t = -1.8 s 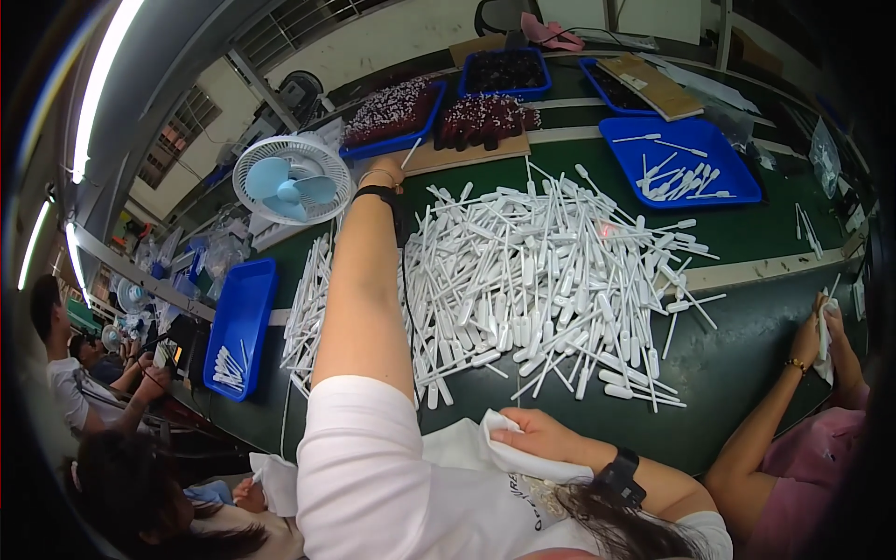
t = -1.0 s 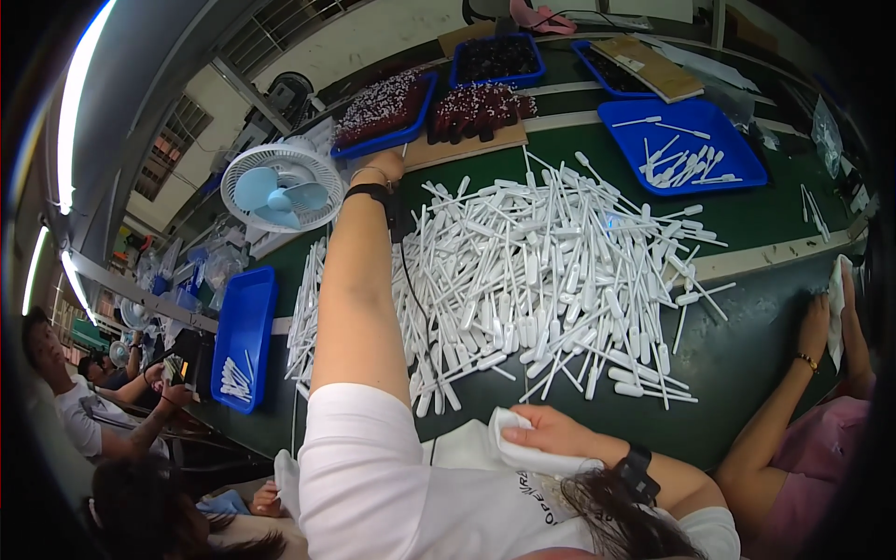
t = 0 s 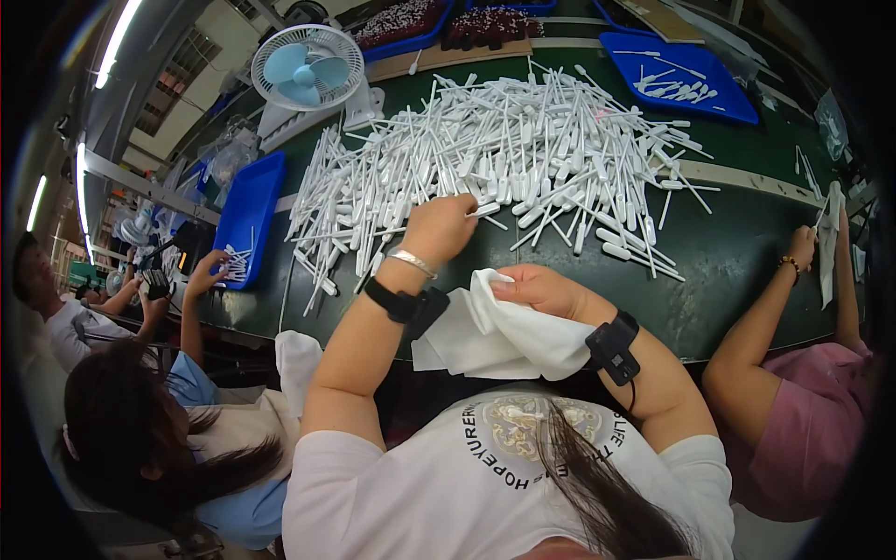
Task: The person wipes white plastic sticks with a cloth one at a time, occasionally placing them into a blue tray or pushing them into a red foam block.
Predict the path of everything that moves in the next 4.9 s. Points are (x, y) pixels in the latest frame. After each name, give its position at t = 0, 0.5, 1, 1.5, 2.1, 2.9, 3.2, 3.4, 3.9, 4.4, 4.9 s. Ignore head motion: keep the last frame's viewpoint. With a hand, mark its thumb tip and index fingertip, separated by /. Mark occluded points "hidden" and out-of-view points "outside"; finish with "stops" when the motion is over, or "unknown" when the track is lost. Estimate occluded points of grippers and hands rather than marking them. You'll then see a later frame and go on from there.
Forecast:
white cloth: (497, 336) (507, 295) (511, 289) (509, 301) (518, 282) (499, 302) (505, 274) (515, 278) (497, 304) (501, 328) (504, 311)
white plastic stick: (483, 211) (432, 242) (484, 249) (486, 280) (509, 292) (502, 255) (495, 309) (500, 311) (510, 254) (453, 256) (422, 253)
left hand: (470, 214)/(471, 207) (428, 248)/(441, 229) (481, 279)/(481, 258) (500, 291)/(499, 267) (496, 315)/(509, 316) (497, 302)/(501, 291) (499, 315)/(497, 305) (497, 321)/(496, 318) (497, 298)/(502, 279) (452, 256)/(463, 248) (406, 238)/(420, 244)
right hand: (493, 289)/(477, 295) (527, 229)/(502, 236) (531, 237)/(493, 245) (498, 273)/(488, 260) (535, 241)/(498, 242) (492, 287)/(479, 277) (521, 243)/(508, 235) (540, 232)/(525, 222) (496, 293)/(479, 274) (490, 294)/(482, 287) (506, 265)/(491, 269)

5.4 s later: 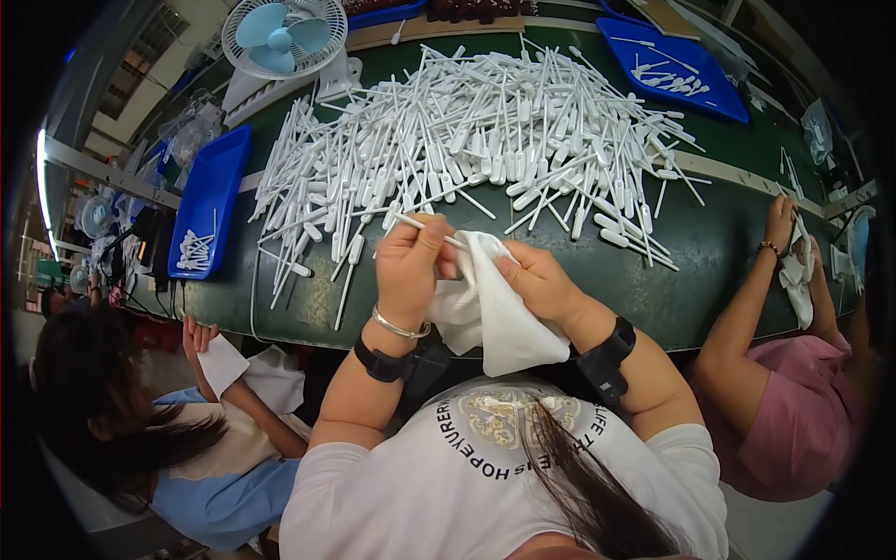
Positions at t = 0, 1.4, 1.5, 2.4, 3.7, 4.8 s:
white cloth: (497, 308) (505, 293) (504, 294) (507, 288) (497, 286) (487, 305)
white plastic stick: (442, 237) (437, 232) (438, 228) (455, 199) (507, 73) hidden
left hand: (437, 224)/(449, 233) (414, 220)/(426, 225) (432, 218)/(443, 224) (432, 184)/(453, 193) (518, 79)/(528, 85) (618, 64)/(613, 59)
right hand: (498, 258)/(477, 259) (511, 230)/(490, 242) (506, 237)/(488, 243) (518, 227)/(497, 225) (502, 229)/(487, 231) (481, 249)/(467, 251)

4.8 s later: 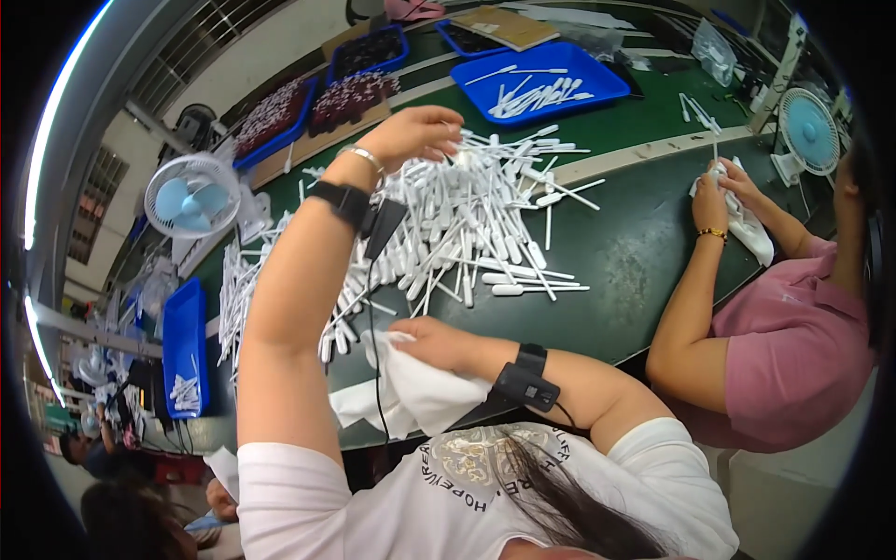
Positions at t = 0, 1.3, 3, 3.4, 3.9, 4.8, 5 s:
white cloth: (413, 388) (414, 390) (402, 377) (400, 375) (395, 372) (400, 372) (394, 352)
white plastic stick: hidden (363, 303) (415, 318) (402, 312) (404, 325) (421, 320) (418, 318)
left hand: (453, 120)/(455, 113) (357, 300)/(354, 305) (414, 363)/(416, 355) (406, 365)/(412, 359) (411, 371)/(410, 360) (399, 379)/(414, 374) (401, 402)/(408, 392)
right hand: (390, 344)/(383, 347) (400, 334)/(389, 342) (406, 343)/(398, 341) (397, 349)/(390, 340) (401, 362)/(396, 355) (407, 354)/(393, 347) (421, 311)/(405, 304)

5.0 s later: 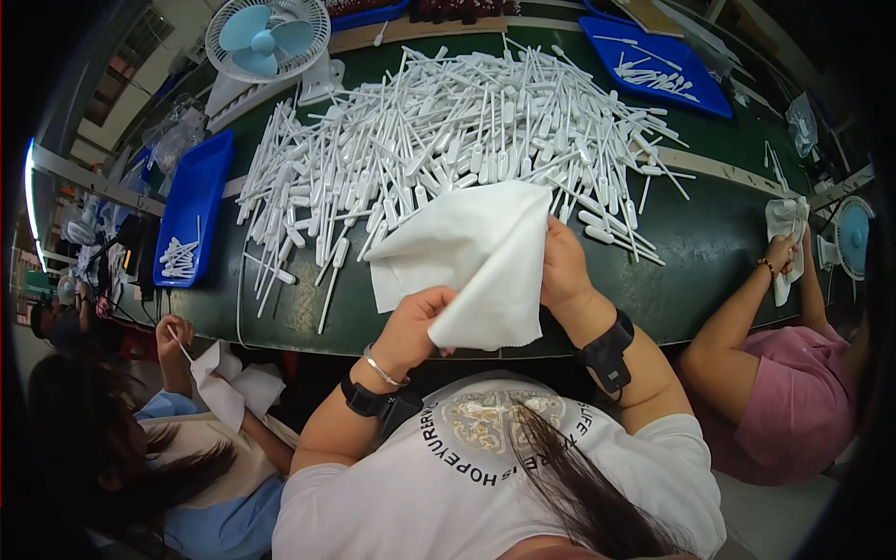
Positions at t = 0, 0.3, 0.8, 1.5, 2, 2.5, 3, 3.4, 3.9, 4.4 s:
white cloth: (476, 259) (475, 261) (470, 267) (477, 308) (486, 305) (497, 304) (480, 311) (484, 306) (483, 316) (485, 307)
white plastic stick: (513, 231) (512, 225) (510, 215) (418, 238) (434, 235) (444, 234) (441, 224) (405, 223) (437, 239) (445, 234)
left hand: (463, 317)/(470, 308) (468, 313)/(469, 295) (476, 274)/(486, 259) (399, 221)/(417, 227) (433, 227)/(441, 235) (466, 237)/(472, 247) (459, 230)/(465, 237) (400, 212)/(418, 223) (466, 244)/(470, 252) (471, 244)/(474, 249)
right hand: (524, 223)/(504, 212) (525, 224)/(504, 213) (489, 268)/(473, 249) (484, 263)/(463, 261) (485, 266)/(466, 261) (493, 243)/(469, 253) (491, 253)/(466, 254) (498, 253)/(474, 251) (488, 262)/(474, 251) (489, 264)/(478, 250)

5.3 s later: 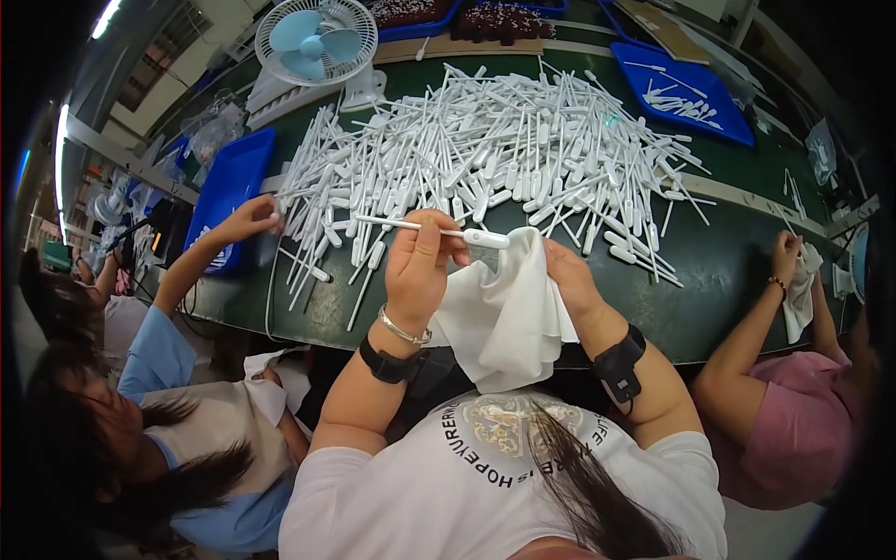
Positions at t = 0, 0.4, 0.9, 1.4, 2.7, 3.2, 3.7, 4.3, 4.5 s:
white cloth: (507, 311) (510, 321) (487, 314) (513, 332) (510, 313) (524, 291) (520, 302) (537, 291) (515, 305)
white plastic stick: (437, 231) (515, 246) (611, 107) (643, 99) hidden hidden hidden hidden hidden
white plastic stick: hidden hidden hidden hidden (453, 232) (466, 278) (528, 277) (524, 256) (509, 266)
left hand: (428, 223)/(451, 225) (516, 256)/(517, 253) (613, 127)/(602, 137) (640, 106)/(628, 101) (464, 230)/(453, 231) (475, 290)/(468, 288) (531, 299)/(532, 290) (525, 296)/(524, 290) (513, 282)/(507, 281)
right hand: (537, 248)/(513, 245) (523, 251)/(507, 245) (508, 256)/(494, 252) (496, 267)/(480, 251) (538, 279)/(517, 275) (556, 224)/(516, 229) (557, 227)/(516, 236) (541, 280)/(519, 276) (520, 267)/(506, 265)

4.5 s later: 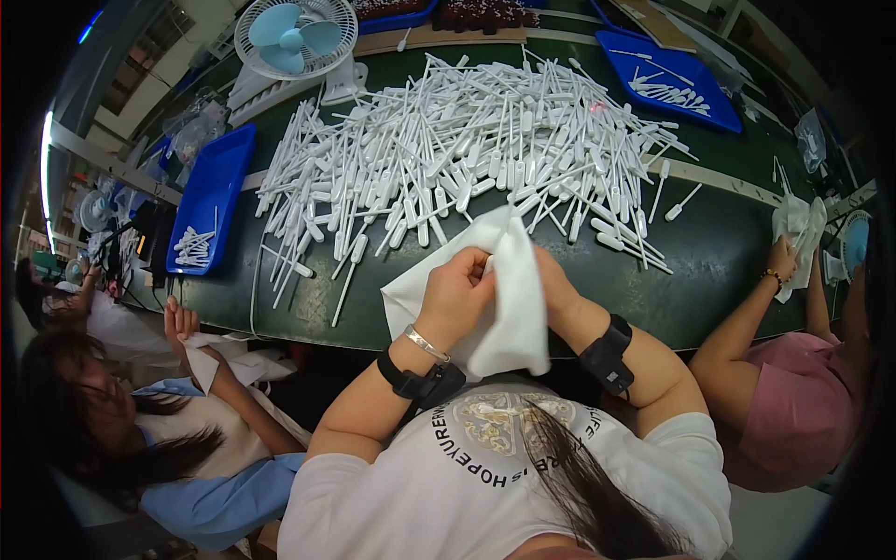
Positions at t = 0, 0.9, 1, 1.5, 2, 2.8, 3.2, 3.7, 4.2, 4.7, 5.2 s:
white cloth: (501, 294) (498, 282) (506, 274) (507, 260) (488, 273) (489, 304) (483, 307) (488, 299) (503, 302) (491, 305) (499, 311)
white plastic stick: (494, 255) (524, 243) (501, 291) (487, 286) (525, 229) (474, 223) (462, 215) (450, 258) (431, 243) (425, 242) (452, 252)
left hand: (499, 271)/(493, 269) (486, 287)/(497, 302) (480, 299)/(494, 314) (486, 298)/(484, 295) (495, 270)/(507, 269) (464, 233)/(472, 225) (465, 225)/(471, 223) (456, 255)/(451, 251) (443, 250)/(459, 243) (443, 252)/(456, 241) (450, 254)/(463, 249)
right hand: (505, 255)/(491, 253) (502, 277)/(486, 261) (522, 252)/(504, 232) (546, 226)/(532, 213) (509, 271)/(489, 262) (497, 265)/(484, 262) (491, 271)/(476, 266) (499, 262)/(479, 258) (512, 246)/(492, 245) (504, 256)/(481, 253) (502, 267)/(486, 250)

